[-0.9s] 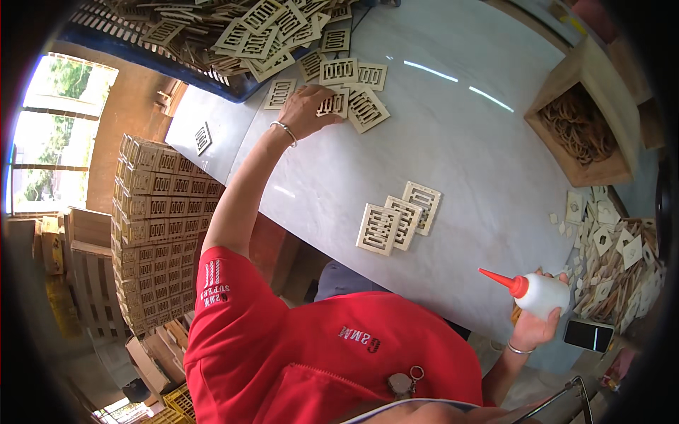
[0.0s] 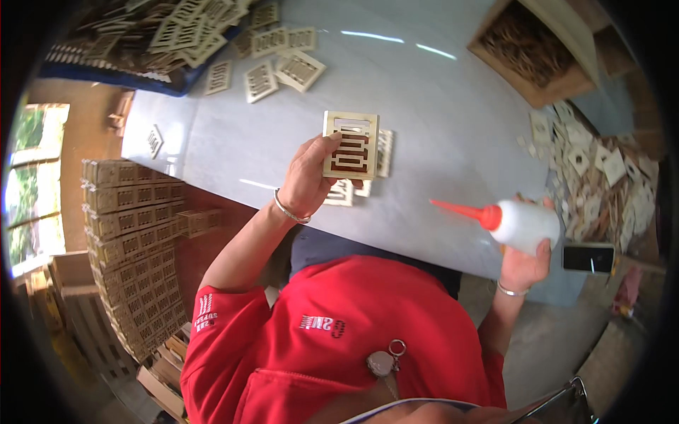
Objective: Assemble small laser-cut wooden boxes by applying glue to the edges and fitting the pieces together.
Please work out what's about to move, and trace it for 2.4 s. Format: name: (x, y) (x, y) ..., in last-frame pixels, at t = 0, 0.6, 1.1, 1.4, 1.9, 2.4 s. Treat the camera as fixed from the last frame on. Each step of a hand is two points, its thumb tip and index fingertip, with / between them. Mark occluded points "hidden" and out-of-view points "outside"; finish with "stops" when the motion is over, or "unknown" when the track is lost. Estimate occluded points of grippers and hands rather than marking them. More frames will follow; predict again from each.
slotted wooden panel: (350, 145) (397, 250) (393, 220) (420, 204) stops
white glue bottle with red nozzle: (520, 225) (531, 240) (530, 238) (529, 237) (520, 224) (526, 233)
left hand: (334, 138)/(358, 139) (386, 249)/(403, 219) (383, 213)/(382, 198) (403, 210)/(397, 202) (405, 219)/(400, 211) (405, 215)/(398, 208)
right hand: (548, 243)/(545, 197) (558, 257)/(554, 216) (554, 258)/(555, 213) (552, 258)/(563, 216) (537, 242)/(559, 200) (542, 250)/(565, 211)

